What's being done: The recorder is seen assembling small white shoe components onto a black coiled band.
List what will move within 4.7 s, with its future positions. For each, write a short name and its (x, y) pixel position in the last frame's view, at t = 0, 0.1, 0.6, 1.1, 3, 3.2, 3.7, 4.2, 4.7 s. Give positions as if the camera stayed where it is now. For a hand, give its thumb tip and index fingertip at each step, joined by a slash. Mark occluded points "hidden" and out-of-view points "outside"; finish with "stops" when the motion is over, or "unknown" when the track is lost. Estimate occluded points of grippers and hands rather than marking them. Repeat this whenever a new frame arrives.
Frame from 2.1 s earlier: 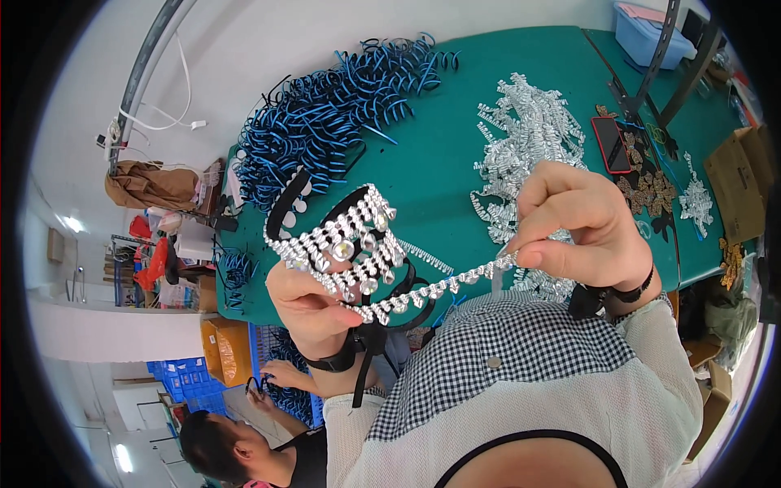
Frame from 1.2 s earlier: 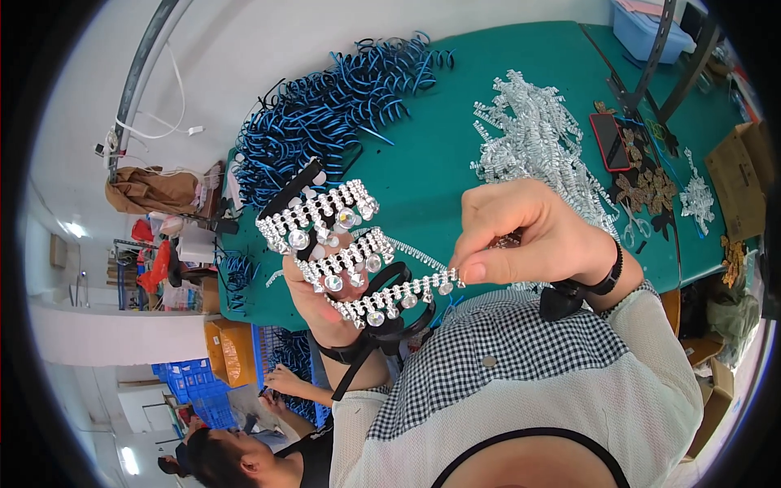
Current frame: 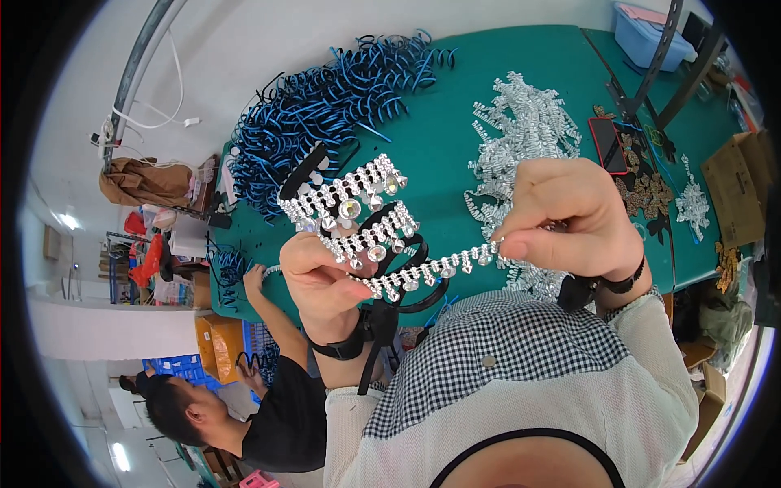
black coiled band: (360, 226) (359, 229) (344, 253) (332, 253) (385, 214) (369, 210) (370, 212) (380, 228) (392, 214)
silver-white rhinestone trim strip: (390, 274) (389, 276) (370, 284) (356, 276) (412, 248) (401, 246) (398, 249) (404, 250) (409, 242)
left hand: (375, 295)/(348, 265) (368, 297)/(345, 267) (294, 249)/(326, 218) (299, 266)/(314, 221) (406, 271)/(398, 250) (398, 265)/(391, 247) (400, 277)/(387, 257) (403, 307)/(388, 279) (385, 283)/(396, 273)
right hand: (510, 251)/(506, 244) (503, 246)/(500, 240) (477, 263)/(474, 257) (440, 262)/(420, 250) (490, 237)/(487, 221) (502, 249)/(504, 230) (508, 239)/(513, 227) (486, 236)/(482, 229) (470, 255)/(446, 248)

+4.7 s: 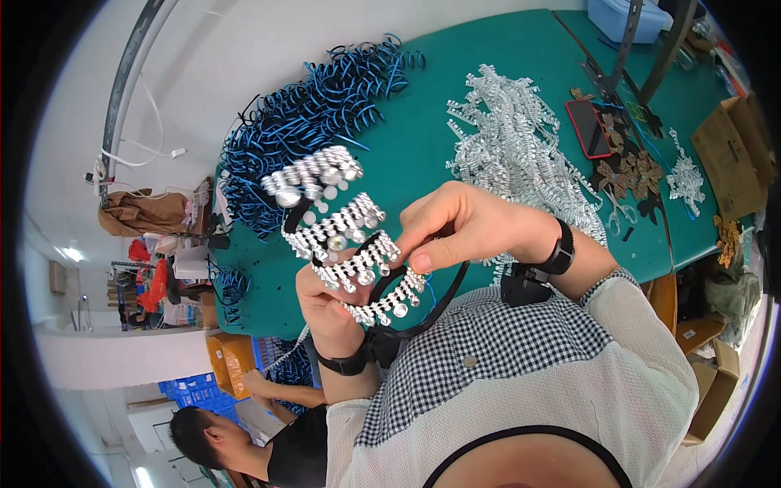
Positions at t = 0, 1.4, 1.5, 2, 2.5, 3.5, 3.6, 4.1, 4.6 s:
black coiled band: (342, 238) (385, 226) (357, 235) (331, 252) (324, 258) (314, 238) (317, 233) (349, 200) (333, 215)
silver-white rhinestone trim strip: (360, 262) (406, 238) (379, 246) (344, 263) (350, 257) (336, 246) (333, 245) (360, 210) (353, 222)
left hand: (338, 303)/(356, 290) (415, 269)/(412, 253) (397, 276)/(394, 262) (375, 289)/(365, 273) (370, 305)/(353, 294) (326, 272)/(337, 259) (337, 260)/(341, 263) (353, 275)/(349, 253) (383, 258)/(379, 234)
right hand: (418, 270)/(397, 264) (452, 234)/(449, 220) (453, 232)/(449, 216) (481, 266)/(481, 252) (426, 191)/(436, 178) (385, 245)/(369, 252) (384, 243)/(373, 254) (397, 238)/(401, 233) (409, 236)/(409, 219)

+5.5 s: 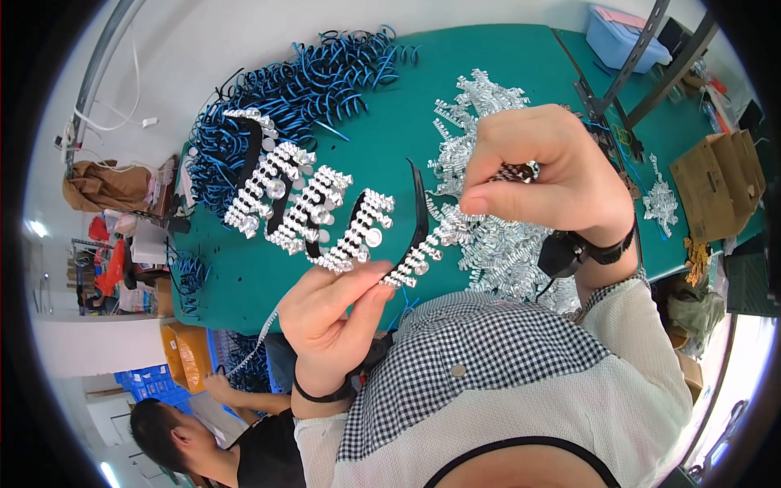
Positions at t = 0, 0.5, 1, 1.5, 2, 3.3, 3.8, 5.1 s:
black coiled band: (311, 213) (325, 195) (324, 213) (341, 213) (344, 167) (226, 219) (248, 205) (282, 247)
silver-white rhinestone trim strip: (354, 238) (371, 220) (376, 236) (392, 243) (377, 190) (281, 218) (310, 203) (343, 235)
left hand: (388, 287)/(378, 265) (390, 274)/(384, 259) (395, 286)/(388, 272) (408, 289)/(402, 279) (393, 237)/(382, 198) (344, 225)/(337, 223) (358, 225)/(360, 230) (387, 254)/(382, 254)
right hand: (477, 208)/(483, 193) (497, 259)/(503, 234) (487, 216)/(491, 202) (468, 228)/(457, 216) (437, 206)/(442, 195) (404, 268)/(404, 204) (439, 199)/(447, 178) (448, 177)/(452, 171)

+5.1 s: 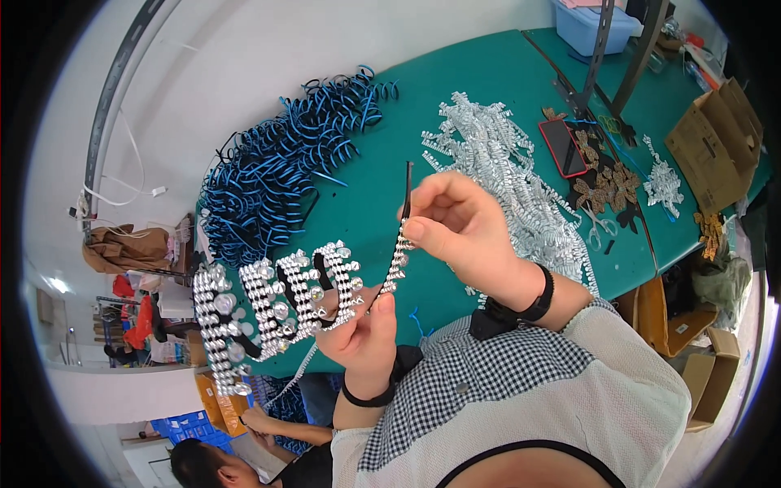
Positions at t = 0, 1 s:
black coiled band: (287, 303) (351, 228)
silver-white rhinestone trim strip: (336, 287) (370, 231)
left hand: (379, 296)/(376, 296) (406, 252)/(415, 254)
right hand: (413, 225)/(417, 218) (416, 205)/(420, 209)

